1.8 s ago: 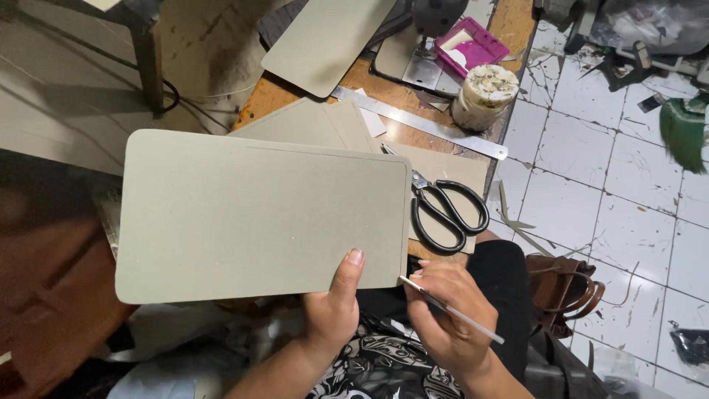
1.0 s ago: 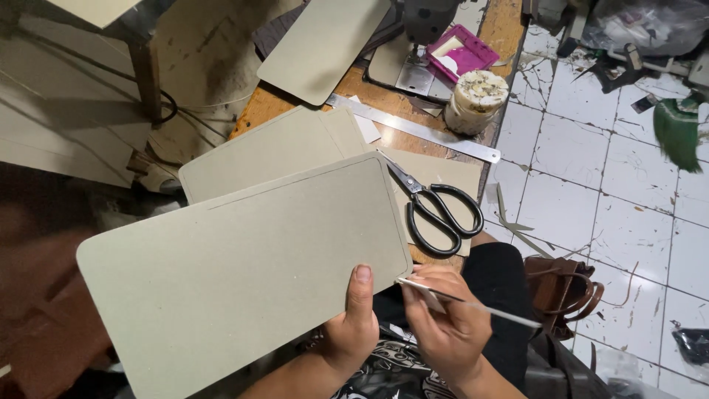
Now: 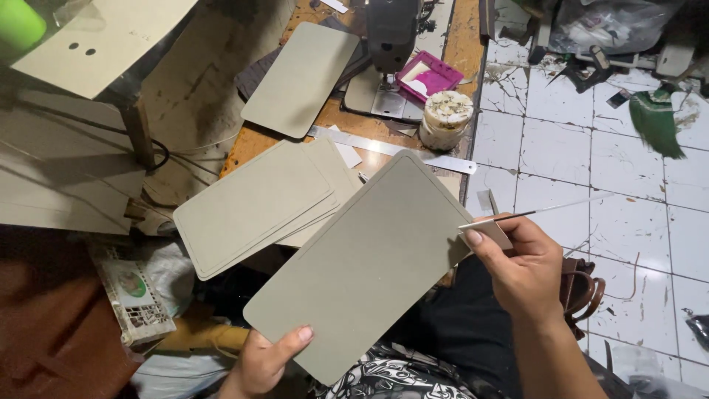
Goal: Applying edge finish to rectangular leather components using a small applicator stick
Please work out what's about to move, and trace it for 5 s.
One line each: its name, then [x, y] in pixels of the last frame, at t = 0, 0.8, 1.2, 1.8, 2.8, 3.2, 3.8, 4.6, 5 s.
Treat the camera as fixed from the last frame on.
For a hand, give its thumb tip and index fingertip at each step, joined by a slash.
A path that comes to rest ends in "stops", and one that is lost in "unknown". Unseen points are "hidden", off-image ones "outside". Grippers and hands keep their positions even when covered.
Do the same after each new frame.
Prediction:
beige rounded rectangular panel: [368, 266] [346, 259] [346, 257] [347, 248] [344, 218] [342, 209] [334, 198] [324, 192] [320, 192]
thin applicator stick with small guide card: [521, 215] [518, 227] [496, 238] [468, 273] [421, 313] [416, 318] [416, 330] stops
left hand: [306, 329]/[310, 301] [292, 330]/[278, 291] [294, 332]/[283, 291] [298, 325]/[291, 294] [310, 302]/[296, 264] [315, 294]/[299, 258] [321, 282]/[308, 250] [324, 277]/[305, 250] [325, 277]/[304, 249]
right hand: [473, 235]/[480, 231] [464, 221]/[468, 218] [452, 237]/[452, 232] [428, 266]/[428, 259] [388, 303]/[385, 297] [381, 307]/[379, 301] [380, 317]/[377, 309] stops

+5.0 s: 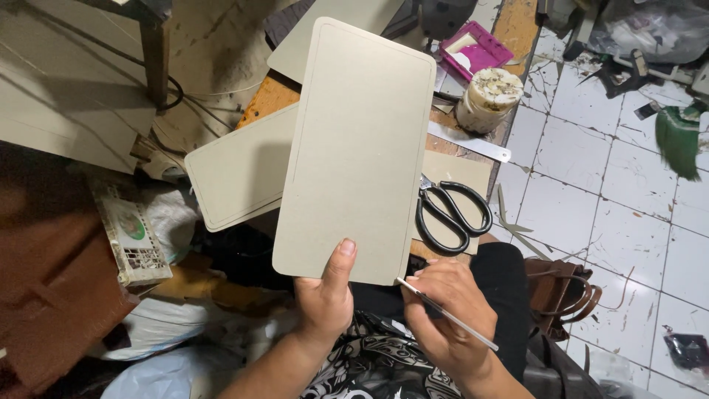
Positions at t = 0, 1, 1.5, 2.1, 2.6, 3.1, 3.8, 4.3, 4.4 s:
beige rounded rectangular panel: [354, 155] [330, 198] [311, 190] [307, 189] [303, 190] [303, 189] [301, 183] [293, 184] [290, 187]
thin applicator stick with small guide card: [446, 314] [503, 248] [516, 273] [504, 273] [493, 275] [485, 282] [461, 297] [431, 321] [436, 314]
left hand: [349, 246]/[329, 214] [350, 291]/[347, 251] [349, 277]/[342, 244] [353, 278]/[344, 242] [354, 275]/[349, 243] [360, 272]/[354, 237] [368, 262]/[358, 228] [366, 257]/[352, 224] [366, 258]/[352, 226]
right hand: [406, 289]/[408, 286] [447, 271]/[454, 270] [457, 258]/[462, 254] [453, 254]/[458, 252] [444, 260]/[448, 256] [439, 262]/[442, 259] [420, 277]/[420, 274] [400, 298]/[400, 294] [404, 296]/[403, 292]

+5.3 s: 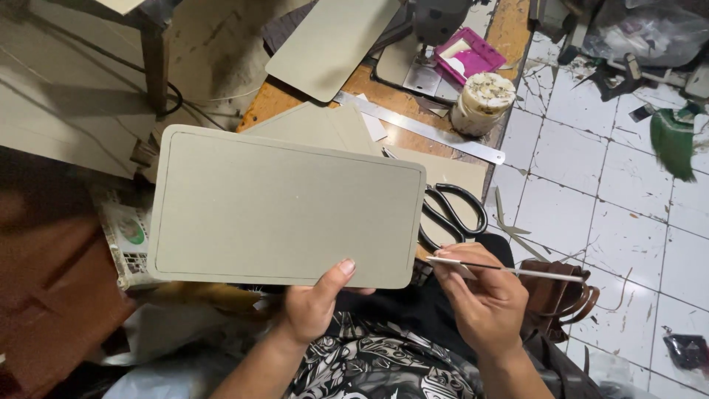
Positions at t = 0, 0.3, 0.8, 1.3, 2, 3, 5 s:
beige rounded rectangular panel: [286, 211] [294, 205] [289, 201] [286, 210] [285, 221] [282, 250] hidden
thin applicator stick with small guide card: [503, 269] [475, 284] [468, 286] [467, 290] [469, 289] [480, 282] [515, 243]
left hand: [350, 265]/[361, 286] [358, 263]/[371, 279] [358, 258]/[370, 272] [355, 257]/[367, 269] [358, 261]/[367, 278] [370, 266]/[373, 250] unknown
right hand: [439, 267]/[442, 258] [428, 269]/[429, 265] [428, 273]/[427, 268] [423, 275]/[426, 271] [423, 276]/[427, 272] [422, 271]/[432, 268] [458, 237]/[464, 233]

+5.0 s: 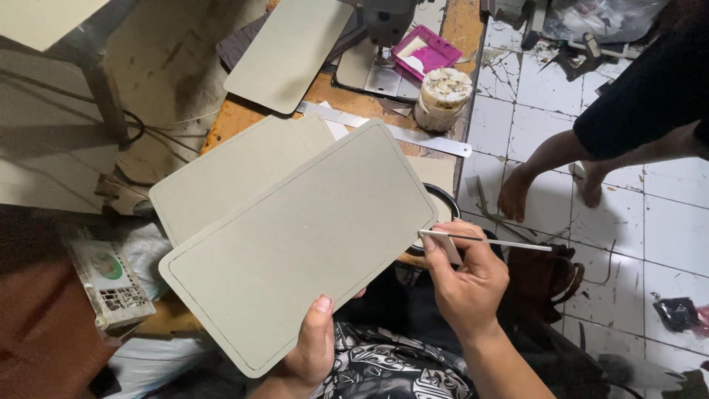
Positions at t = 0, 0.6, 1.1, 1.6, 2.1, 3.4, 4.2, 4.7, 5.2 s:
beige rounded rectangular panel: hidden hidden [277, 235] [52, 248] [209, 247] [247, 185] stops
beige rounded rectangular panel: [288, 51] [288, 51] [288, 51] [288, 51] [288, 51] [291, 45] [269, 41] [247, 139] [396, 247]
thin applicator stick with small guide card: [484, 241] [458, 256] [469, 259] [496, 244] [501, 249] [500, 250] [507, 250] [473, 250] [564, 298]
right hand: [429, 240]/[434, 235] [402, 253]/[410, 249] [409, 265]/[414, 261] [441, 253]/[446, 253] [445, 258]/[451, 259] [449, 258]/[451, 260] [456, 257]/[457, 258] [429, 268]/[430, 264] [514, 329]/[502, 320]

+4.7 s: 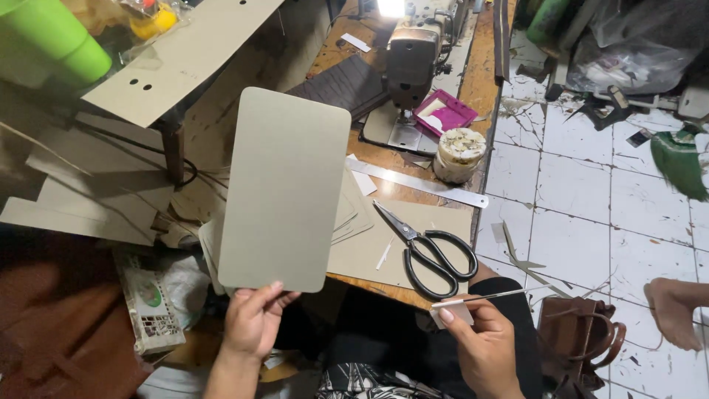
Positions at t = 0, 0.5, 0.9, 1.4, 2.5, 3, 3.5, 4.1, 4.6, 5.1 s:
beige rounded rectangular panel: [285, 188] [395, 282] [377, 286] [406, 319] [369, 271] [375, 260] [378, 264] [377, 265] [370, 256] [363, 246]
thin applicator stick with small guide card: [490, 296] [569, 348] [508, 308] [525, 284] [565, 280] [518, 291] [501, 293] [485, 302] [452, 336] [443, 332]
left hand: [278, 284]/[282, 286] [311, 319]/[324, 297] [306, 338]/[317, 320] [253, 344]/[339, 300] [329, 351]/[325, 340] [334, 342]/[330, 309] [337, 347]/[338, 318] [335, 349]/[336, 326] [337, 344]/[335, 314] [344, 335]/[338, 303]
right hand: [445, 312]/[447, 308] [521, 376]/[510, 366] [475, 325]/[472, 316] [484, 302]/[483, 297] [503, 284]/[507, 276] [466, 286]/[467, 279] [457, 283]/[458, 278] [448, 295]/[448, 292] [422, 321]/[420, 315] [410, 324]/[408, 317]

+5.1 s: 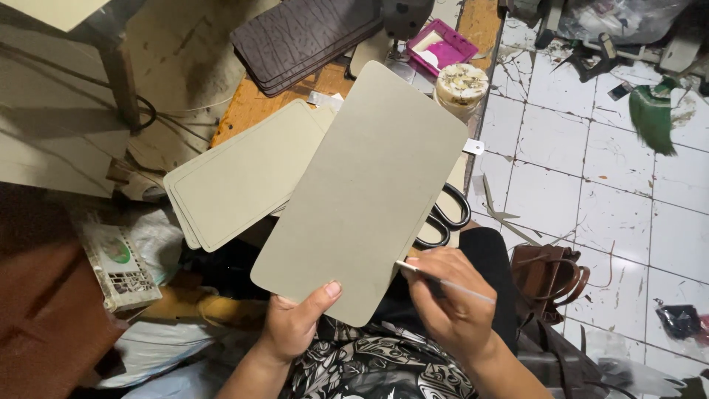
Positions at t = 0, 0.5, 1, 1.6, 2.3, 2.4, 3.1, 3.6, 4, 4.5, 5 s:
beige rounded rectangular panel: [361, 192] [357, 180] [347, 171] [340, 165] [333, 167] [332, 166] [353, 180] [329, 205] [308, 192] [307, 191] [303, 191]
thin applicator stick with small guide card: [444, 282] [432, 294] [409, 316] [416, 315] [421, 315] [421, 315] [481, 251] [493, 246] [501, 258] [489, 264] [482, 265]
left hand: [335, 287]/[327, 255] [336, 276]/[326, 242] [336, 267]/[322, 231] [339, 259]/[320, 224] [345, 261]/[319, 230] [345, 261]/[320, 230] [352, 279]/[348, 250] [340, 279]/[343, 250] [336, 270]/[329, 235] [339, 274]/[332, 238] [341, 275]/[334, 237]
right hand: [409, 275]/[407, 268] [399, 284]/[398, 275] [385, 298]/[382, 291] [387, 296]/[386, 290] [391, 292]/[393, 288] [392, 292]/[393, 289] [423, 273]/[426, 269] [445, 265]/[445, 262] [448, 254]/[450, 244] [442, 254]/[442, 248] [439, 251]/[441, 246]

